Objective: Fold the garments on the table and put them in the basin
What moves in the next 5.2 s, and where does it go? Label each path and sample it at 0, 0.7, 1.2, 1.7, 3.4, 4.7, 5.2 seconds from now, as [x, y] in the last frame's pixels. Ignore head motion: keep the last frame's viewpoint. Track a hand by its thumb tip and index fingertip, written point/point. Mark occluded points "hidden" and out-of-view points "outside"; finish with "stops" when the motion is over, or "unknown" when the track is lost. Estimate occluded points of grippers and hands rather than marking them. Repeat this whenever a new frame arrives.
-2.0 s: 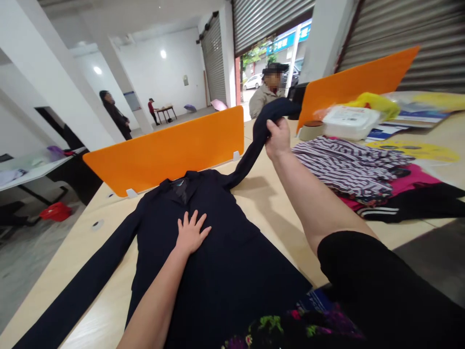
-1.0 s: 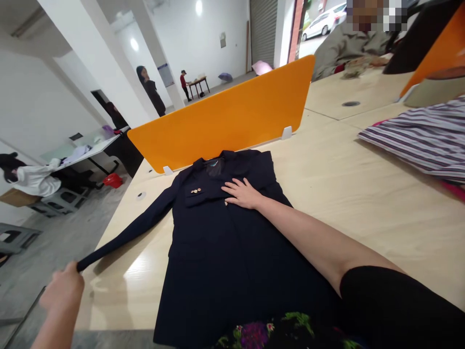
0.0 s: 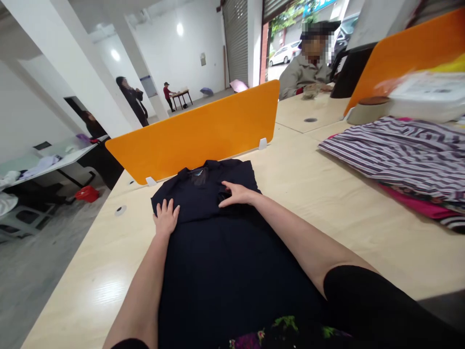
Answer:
navy blue jacket: [222, 247] [226, 248] [224, 246] [225, 256] [210, 244] [220, 245] [217, 244]
left hand: [177, 206]/[170, 198] [170, 207]/[170, 208] [184, 208]/[178, 198] [191, 233]/[186, 217] unknown
right hand: [220, 206]/[220, 183] [229, 191]/[227, 181] [228, 200]/[227, 187] [233, 213]/[228, 196] [273, 181]/[274, 179] [212, 203]/[211, 190] [216, 206]/[213, 194]

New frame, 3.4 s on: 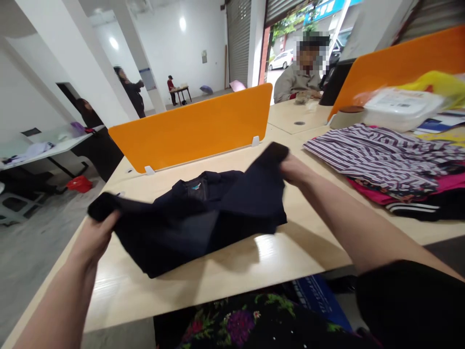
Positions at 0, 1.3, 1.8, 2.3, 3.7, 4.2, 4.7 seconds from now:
navy blue jacket: [203, 221] [212, 226] [210, 227] [209, 222] [215, 221] [170, 253] [173, 265]
right hand: [259, 168]/[261, 168] [206, 190]/[207, 180] [210, 193]/[208, 184] [205, 194]/[205, 181] [251, 198]/[250, 196] [149, 231]/[148, 222] [157, 237]/[155, 227]

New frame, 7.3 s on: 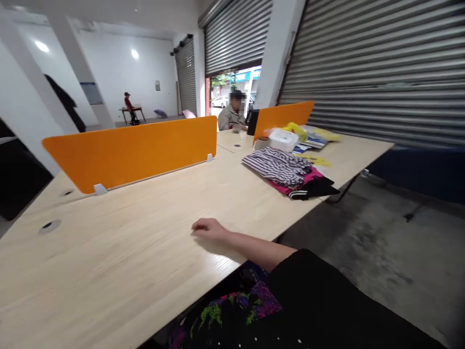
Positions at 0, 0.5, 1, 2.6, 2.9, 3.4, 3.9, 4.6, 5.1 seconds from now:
purple and white striped shirt: [278, 166] [278, 157] [200, 181] [167, 260] [180, 226] [168, 217] [156, 222] [146, 246] [182, 181]
right hand: [196, 231]/[193, 229] [283, 172]/[281, 173] [198, 225]/[198, 225] [196, 219]/[198, 222] [220, 176]/[221, 177] [229, 189]/[230, 191] [184, 176]/[185, 177] [202, 218]/[204, 219] [246, 107]/[244, 116]

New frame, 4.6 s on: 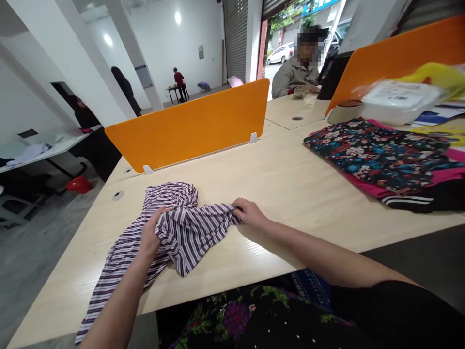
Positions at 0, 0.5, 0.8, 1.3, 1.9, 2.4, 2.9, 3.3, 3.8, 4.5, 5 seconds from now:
purple and white striped shirt: [167, 238] [190, 188] [192, 208] [201, 215] [201, 223] [202, 228] [208, 231] [208, 224] [207, 224] [209, 224] [210, 229]
left hand: [165, 223]/[170, 212] [47, 197]/[36, 190] unknown
right hand: [233, 209]/[235, 211] [320, 48]/[312, 69] [254, 67]/[256, 78] [229, 172]/[228, 166] [256, 196]/[252, 187] [277, 241]/[280, 246] [221, 196]/[217, 190] [222, 196]/[218, 190] [220, 175]/[217, 173] [214, 168]/[216, 162] [228, 180]/[230, 171]

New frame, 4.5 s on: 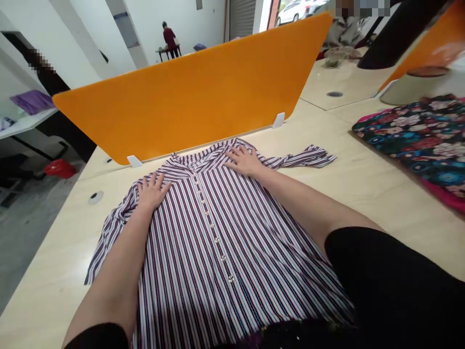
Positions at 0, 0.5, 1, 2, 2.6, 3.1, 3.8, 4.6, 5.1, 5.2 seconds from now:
purple and white striped shirt: [217, 238] [219, 249] [218, 250] [206, 233] [205, 220] [207, 234] [219, 255] [212, 247] [215, 251] [219, 259]
left hand: [169, 185]/[163, 175] [146, 217]/[138, 205] [167, 253]/[164, 231] [243, 254]/[241, 229] [234, 257]/[241, 236] [248, 274]/[251, 244] [216, 225]/[214, 208] [40, 273]/[37, 276] outside [3, 191]/[32, 181]
right hand: [223, 164]/[223, 155] [244, 183]/[244, 169] [248, 213]/[244, 193] [313, 154]/[316, 149] [331, 146]/[331, 147] [322, 112]/[312, 107] [229, 181]/[228, 172] [222, 194]/[215, 184] stops

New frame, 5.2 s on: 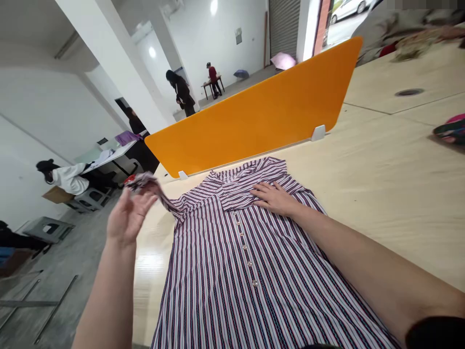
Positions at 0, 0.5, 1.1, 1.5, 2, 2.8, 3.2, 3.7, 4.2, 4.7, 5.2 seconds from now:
purple and white striped shirt: [246, 252] [245, 247] [245, 240] [245, 241] [247, 240] [249, 247] [253, 260] [253, 260] [253, 260] [252, 267] [252, 270]
left hand: [131, 187]/[140, 183] [190, 214]/[188, 205] [183, 218]/[187, 217] [181, 207]/[183, 212] [196, 202]/[196, 198] [214, 213]/[209, 200] [218, 242]/[212, 224] [210, 288]/[206, 262] [191, 318]/[188, 288] [167, 327]/[164, 318] [161, 341]/[154, 340]
right hand: [255, 202]/[249, 193] [255, 194]/[250, 189] [233, 176]/[233, 179] [247, 185]/[244, 185] [246, 183]/[246, 176] [255, 194]/[256, 179] [263, 220]/[260, 201] [287, 259]/[276, 230] [361, 316]/[337, 275] outside outside

